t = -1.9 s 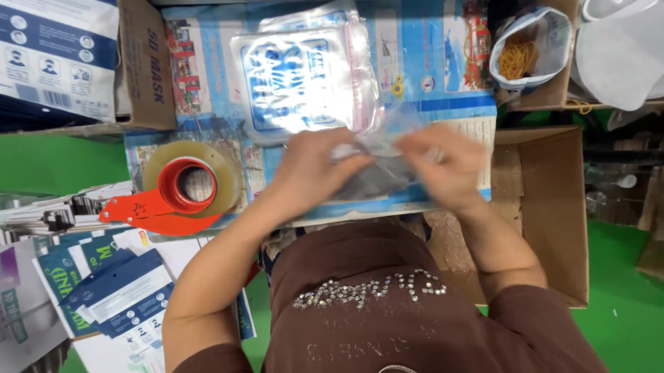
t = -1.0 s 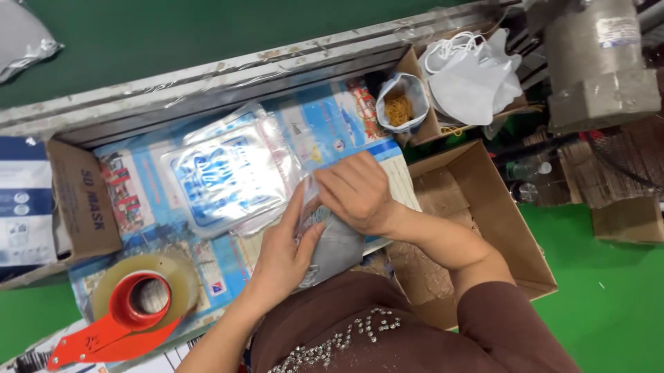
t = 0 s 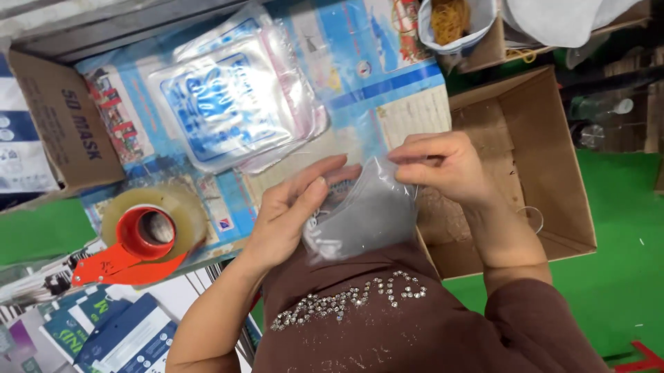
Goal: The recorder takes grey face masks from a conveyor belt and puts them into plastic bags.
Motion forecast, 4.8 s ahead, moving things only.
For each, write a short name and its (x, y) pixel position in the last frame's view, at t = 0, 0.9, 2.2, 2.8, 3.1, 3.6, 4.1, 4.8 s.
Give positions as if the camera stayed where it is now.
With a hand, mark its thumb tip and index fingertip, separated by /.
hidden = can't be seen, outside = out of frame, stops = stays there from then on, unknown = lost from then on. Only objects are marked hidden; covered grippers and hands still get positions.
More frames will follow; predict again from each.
clear plastic bag with grey masks: (365, 212) (342, 201) outside outside outside hidden hidden hidden
stack of grey face masks: hidden hidden outside outside (315, 8) (323, 144) (328, 178) (330, 207)
left hand: (320, 184)/(341, 160) (304, 214)/(303, 210) (359, 158)/(361, 153) (364, 162)/(365, 156) (299, 133)/(294, 96) (325, 180)/(293, 123) (328, 190)/(326, 163) (337, 202)/(340, 173)
right hand: (401, 175)/(394, 162) (391, 161)/(394, 139) outside outside (370, 35)/outside (333, 159)/(333, 119) (349, 175)/(337, 136) (343, 179)/(329, 149)

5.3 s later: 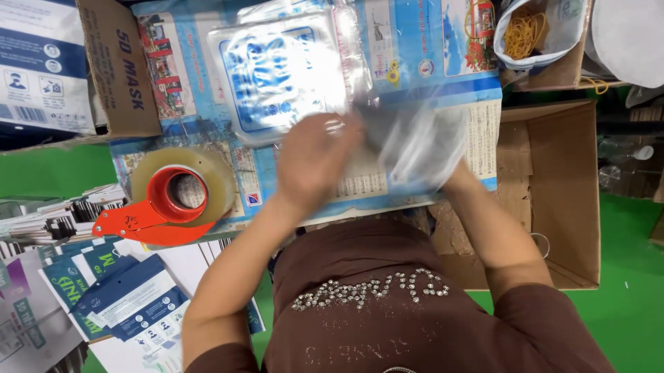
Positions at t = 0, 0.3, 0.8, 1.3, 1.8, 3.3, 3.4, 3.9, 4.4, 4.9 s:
stack of grey face masks: (415, 137) (394, 61) (395, 123) (403, 204) (369, 207) (388, 201) (398, 194) (454, 228) (420, 235) (434, 205)
clear printed plastic bag: hidden (283, 82) (276, 105) (331, 241) (363, 222) (386, 195) (397, 188) (459, 220) (421, 232) (433, 205)
left hand: (352, 140)/(358, 121) (340, 79)/(332, 69) (348, 146)/(347, 134) (375, 218)/(376, 192) (383, 203)/(376, 173) (364, 169)/(367, 134) (368, 158)/(375, 133) (388, 180)/(403, 164) (341, 204)/(355, 207) (359, 189)/(358, 183)
right hand: (379, 142)/(378, 126) (373, 91)/(377, 69) (392, 141)/(389, 111) (372, 195)/(362, 181) (390, 210)/(374, 194) outside (601, 203)/(612, 216) (452, 194)/(447, 159) (443, 196)/(437, 196) (449, 151)/(457, 141)

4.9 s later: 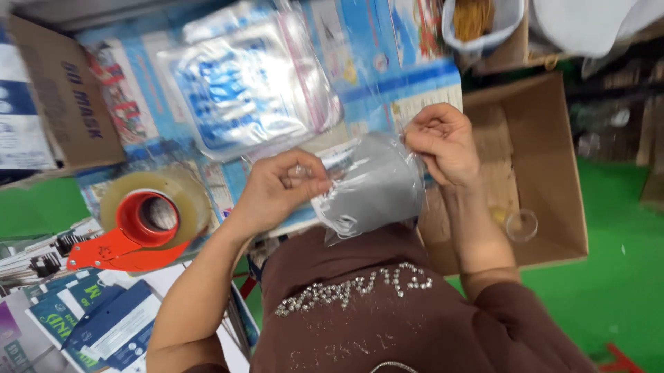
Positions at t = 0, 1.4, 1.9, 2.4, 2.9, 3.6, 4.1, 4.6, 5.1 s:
stack of grey face masks: (371, 186) outside outside outside outside hidden hidden hidden hidden
clear printed plastic bag: (369, 186) outside outside outside outside hidden hidden hidden hidden
stack of grey face masks: hidden outside outside outside outside (326, 171) (315, 185) (328, 210) (325, 64)
left hand: (324, 188)/(323, 183) (365, 161)/(369, 155) (366, 159)/(369, 153) (365, 158)/(367, 152) (360, 172)/(358, 146) (307, 191)/(289, 140) (323, 190)/(319, 168) (324, 199)/(329, 178) (266, 93)/(247, 68)
right hand: (411, 142)/(416, 131) outside outside outside outside (334, 197)/(340, 167) (337, 183)/(328, 152) (339, 189)/(327, 155) (330, 92)/(326, 85)

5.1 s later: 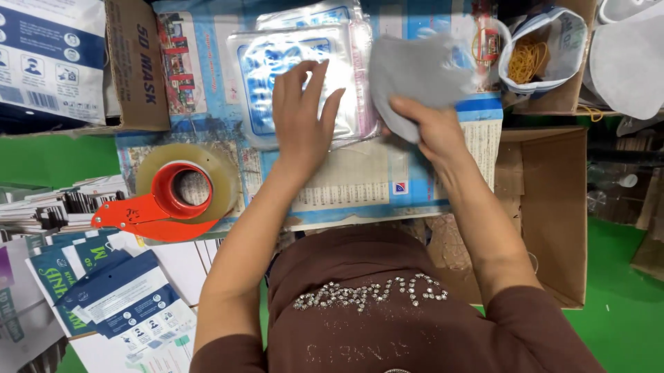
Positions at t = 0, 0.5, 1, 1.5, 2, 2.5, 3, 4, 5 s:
stack of grey face masks: (417, 78) (402, 100) (399, 168) (398, 196) (385, 183) (388, 228) (388, 198) (411, 234) (336, 52)
clear printed plastic bag: (296, 88) (293, 76) (355, 176) (391, 201) (386, 175) (383, 215) (380, 189) (404, 235) (333, 52)
left hand: (340, 92)/(331, 65) (336, 95)/(335, 84) (356, 178)/(340, 133) (388, 222)/(383, 182) (378, 184)/(361, 183) (384, 192)/(381, 135) (363, 180)/(356, 125) (346, 202)/(363, 196) (285, 64)/(271, 55)
right hand: (398, 102)/(390, 93) (387, 119)/(392, 94) (378, 183)/(381, 148) (399, 215)/(385, 181) (523, 148)/(537, 152) (392, 154)/(394, 135) (596, 131)/(573, 116) (440, 201)/(433, 191) (470, 120)/(473, 101)

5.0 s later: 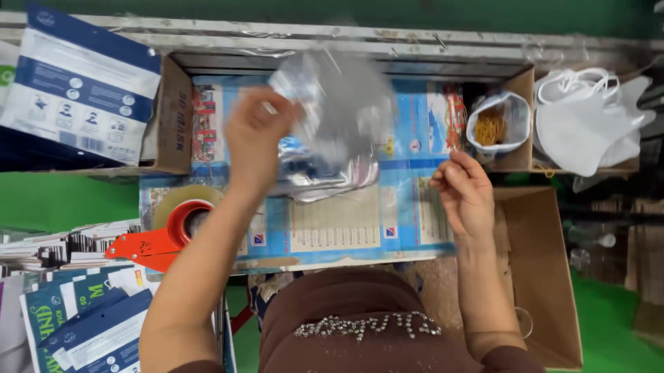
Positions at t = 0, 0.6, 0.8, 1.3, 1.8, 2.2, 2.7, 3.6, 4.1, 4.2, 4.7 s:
stack of grey face masks: (340, 104) outside outside outside outside outside outside hidden hidden hidden hidden
clear printed plastic bag: (337, 104) outside outside outside outside outside outside hidden hidden hidden hidden
stack of grey face masks: hidden outside outside outside outside outside outside (358, 216) (353, 221) (351, 222) (361, 245)
left hand: (297, 112)/(285, 104) (401, 210)/(404, 206) (399, 209)/(404, 205) (401, 210)/(406, 204) (397, 206)/(403, 201) (403, 206)/(409, 200) (405, 208)/(410, 204) (350, 237)/(345, 178) (346, 237)/(351, 208) (346, 234)/(355, 206) (357, 243)/(369, 219)
right hand: (451, 170)/(453, 154) outside outside outside outside outside outside (371, 234)/(383, 185) (369, 224)/(371, 186) (368, 225)/(371, 192) (364, 229)/(361, 202)

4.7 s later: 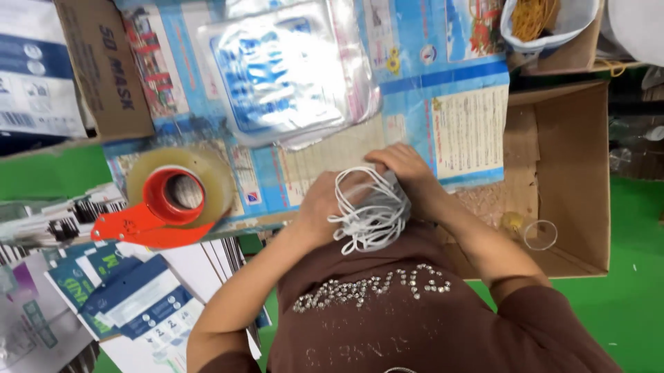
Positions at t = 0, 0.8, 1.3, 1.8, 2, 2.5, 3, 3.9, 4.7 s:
stack of grey face masks: (373, 210) (390, 58) (398, 116) (381, 189) (372, 175) (365, 157) (376, 218) (400, 190) (397, 229)
clear printed plastic bag: hidden (275, 75) (286, 111) (375, 194) (375, 180) (375, 150) (373, 205) (389, 180) (392, 227)
left hand: (370, 205)/(380, 178) (328, 62)/(323, 57) (351, 173)/(349, 154) (392, 229)/(393, 173) (374, 200)/(368, 141) (365, 173)/(358, 158) (371, 188)/(357, 125) (369, 157)/(382, 145) (346, 194)/(363, 183)
right hand: (376, 185)/(370, 155) (375, 89)/(386, 55) (383, 148)/(383, 143) (356, 192)/(345, 174) (386, 206)/(376, 189) (429, 177)/(431, 175) (374, 141)/(369, 120) (521, 182)/(521, 181) (438, 180)/(430, 178)

